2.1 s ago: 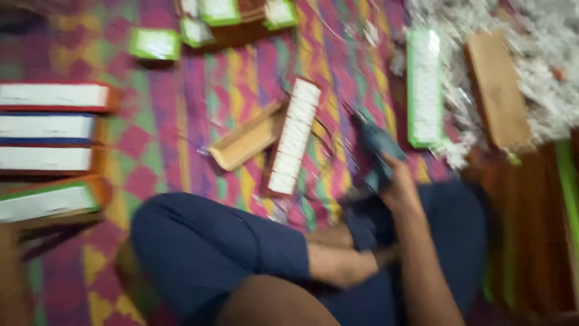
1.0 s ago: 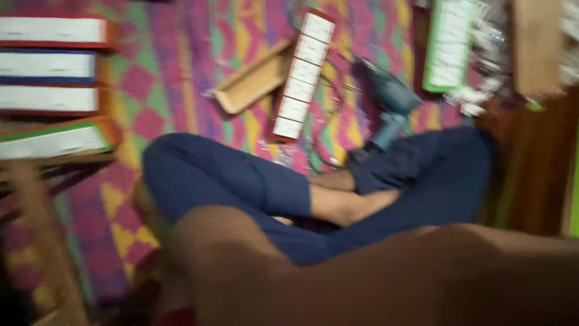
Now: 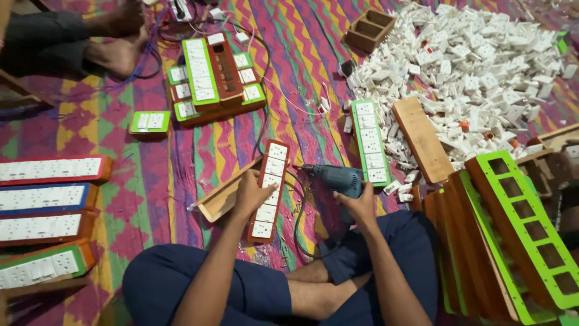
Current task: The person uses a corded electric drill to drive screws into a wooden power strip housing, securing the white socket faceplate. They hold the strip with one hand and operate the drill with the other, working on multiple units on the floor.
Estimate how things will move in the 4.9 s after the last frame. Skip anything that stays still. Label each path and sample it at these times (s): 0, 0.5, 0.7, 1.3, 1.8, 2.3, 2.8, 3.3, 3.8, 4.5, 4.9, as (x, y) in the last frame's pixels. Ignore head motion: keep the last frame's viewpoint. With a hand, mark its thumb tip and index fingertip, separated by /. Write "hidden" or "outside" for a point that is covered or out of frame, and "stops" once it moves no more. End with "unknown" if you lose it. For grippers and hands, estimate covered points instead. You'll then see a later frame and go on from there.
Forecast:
blue corded electric drill: (340, 179) (309, 205) (310, 202) (324, 198) (316, 197) (308, 183) (270, 152) (148, 137) outside hidden hidden
red-edged wooden power strip with white sockets: (269, 191) (269, 209) (262, 213) (247, 178) (257, 178) (250, 175) (237, 166) (230, 164) (214, 158) (216, 156) (225, 156)
left hand: (283, 178)/(261, 165) (281, 195)/(263, 194) (281, 206)/(268, 194) (239, 165)/(246, 161) (255, 161)/(261, 164) (238, 149)/(248, 156) (197, 121)/(197, 155) (122, 89)/(141, 119) (42, 53)/(80, 82) outside/(30, 57) outside/(41, 48)
right hand: (328, 187)/(351, 172) (304, 223)/(315, 188) (299, 219)/(305, 205) (325, 225)/(321, 210) (318, 224)/(315, 213) (311, 213)/(308, 203) (280, 205)/(275, 182) (201, 235)/(204, 201) (63, 253)/(113, 190) unknown

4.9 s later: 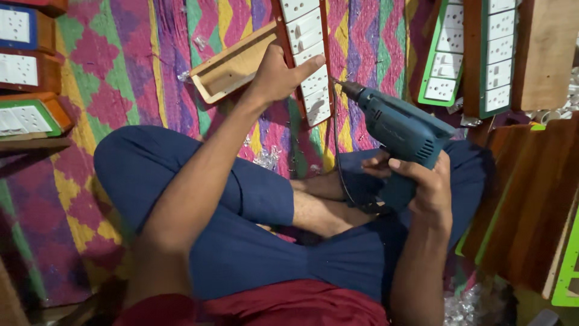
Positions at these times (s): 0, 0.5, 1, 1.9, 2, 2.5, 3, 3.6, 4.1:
blue corded electric drill: (404, 127) (399, 120) (395, 116) (366, 127) (363, 126) (354, 144) (360, 160) (300, 230) (292, 232)
red-edged wooden power strip with white sockets: (306, 56) (293, 44) (284, 37) (266, 52) (259, 53) (240, 63) (230, 67) (176, 82) (183, 81)
left hand: (320, 61)/(317, 55) (308, 46)/(306, 42) (300, 39)/(299, 31) (289, 21)/(283, 35) (288, 23)/(288, 29) (235, 3)/(240, 19) (229, 100)/(211, 46) (152, 124)/(143, 105) (157, 122)/(151, 105)
right hand: (397, 162)/(387, 139) (390, 162)/(379, 138) (382, 155)/(374, 144) (364, 162)/(354, 143) (366, 160)/(354, 141) (361, 176)/(347, 158) (365, 197)/(342, 175) (295, 308)/(286, 238) (294, 320)/(286, 237)

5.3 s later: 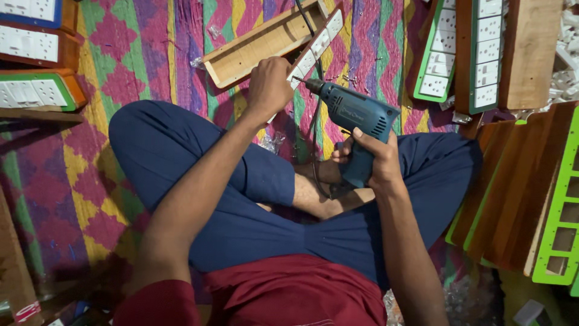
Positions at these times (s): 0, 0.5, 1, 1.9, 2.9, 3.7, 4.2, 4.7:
blue corded electric drill: (359, 111) (359, 111) (346, 122) (351, 120) (353, 119) (356, 119) (365, 128) (364, 126)
red-edged wooden power strip with white sockets: (301, 66) (302, 65) (299, 66) (307, 68) (310, 69) stops
left hand: (282, 80)/(288, 75) (281, 79)/(287, 73) (271, 75)/(282, 64) (279, 79)/(285, 77) (282, 80)/(287, 78) (286, 83)/(288, 76) (284, 90)/(285, 81) (286, 94)/(277, 90)
right hand: (356, 130)/(350, 124) (356, 128)/(350, 123) (343, 145)/(338, 139) (350, 141)/(344, 134) (353, 141)/(347, 136) (354, 141)/(348, 138) (362, 148)/(357, 143) (362, 147)/(355, 143)

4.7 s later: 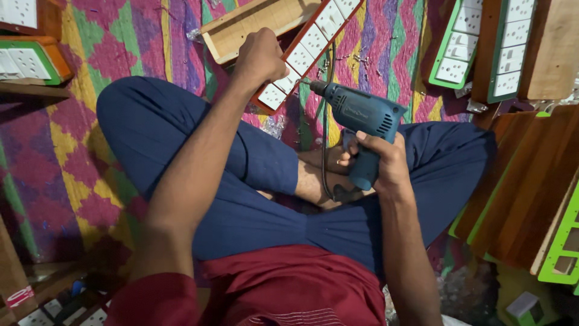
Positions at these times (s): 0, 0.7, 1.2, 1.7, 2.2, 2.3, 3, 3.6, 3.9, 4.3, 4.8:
blue corded electric drill: (365, 110) (363, 111) (361, 111) (359, 111) (356, 111) (356, 111) (360, 108) (357, 110) (356, 110) (352, 106) (366, 106)
red-edged wooden power strip with white sockets: (309, 48) (307, 48) (306, 47) (301, 45) (300, 45) (300, 44) (299, 43) (299, 41) (298, 40) (293, 36) (306, 45)
left hand: (283, 72)/(272, 67) (276, 69)/(268, 67) (291, 75)/(277, 63) (288, 71)/(285, 68) (287, 69)/(283, 68) (286, 69)/(282, 68) (285, 66)/(282, 68) (286, 66)/(280, 67) (286, 65)/(279, 66) (283, 62)/(285, 56) (300, 60)/(297, 68)
right hand: (361, 134)/(354, 129) (359, 135)/(352, 129) (357, 137)/(349, 128) (354, 137)/(348, 131) (352, 138)/(343, 132) (352, 138)/(343, 131) (354, 139)/(345, 127) (353, 141)/(344, 131) (351, 141)/(341, 130) (347, 133)/(338, 125) (366, 124)/(359, 115)

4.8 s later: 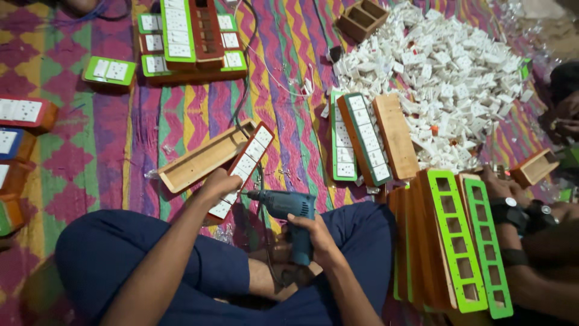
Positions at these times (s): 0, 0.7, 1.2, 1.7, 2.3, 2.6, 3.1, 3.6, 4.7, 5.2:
blue corded electric drill: (288, 205) (292, 208) (285, 205) (290, 212) (295, 223) (293, 225) (296, 226) (300, 221) (297, 221) (295, 225)
red-edged wooden power strip with white sockets: (240, 172) (241, 164) (231, 162) (235, 170) (256, 163) (258, 165) stops
left hand: (237, 183)/(235, 189) (240, 174)/(237, 178) (234, 172)/(230, 173) (231, 200)/(224, 187) (240, 185)/(240, 181) (244, 186)/(242, 184) (249, 191)/(246, 187) (254, 185)/(251, 182) (249, 160)/(237, 175) (252, 166)/(236, 184)
right hand: (290, 217)/(285, 213) (298, 211)/(286, 216) (294, 209)/(280, 214) (299, 227)/(287, 226) (300, 247)/(291, 236) (299, 249)/(290, 238) (298, 249)/(291, 240) (305, 232)/(292, 234) (307, 233)/(291, 233) (300, 240)/(284, 244)

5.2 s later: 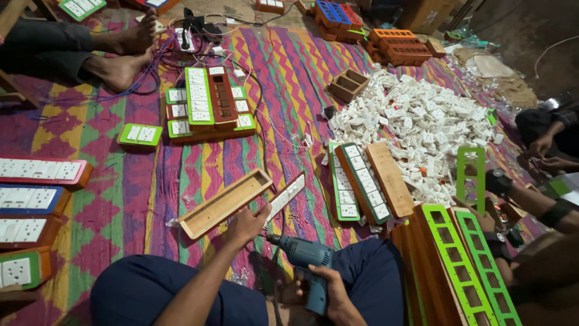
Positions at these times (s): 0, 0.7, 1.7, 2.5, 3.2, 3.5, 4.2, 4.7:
blue corded electric drill: (308, 254) (305, 254) (302, 261) (296, 274) (299, 272) (300, 270) (287, 278) (287, 276)
red-edged wooden power strip with white sockets: (276, 206) (275, 205) (269, 213) (263, 217) (260, 216) (259, 216) (256, 216) (254, 216)
left hand: (270, 207)/(256, 224) (264, 206)/(253, 226) (258, 210)/(244, 206) (246, 210)/(232, 217) (245, 215)/(238, 246) (242, 216)/(236, 246) (237, 215)/(233, 235) (233, 216)/(230, 240)
right hand: (313, 266)/(300, 272) (312, 264)/(298, 270) (306, 268)/(294, 274) (295, 290)/(290, 285) (305, 287)/(296, 285) (306, 285)/(295, 285) (287, 301)/(285, 291) (288, 295)/(284, 286)

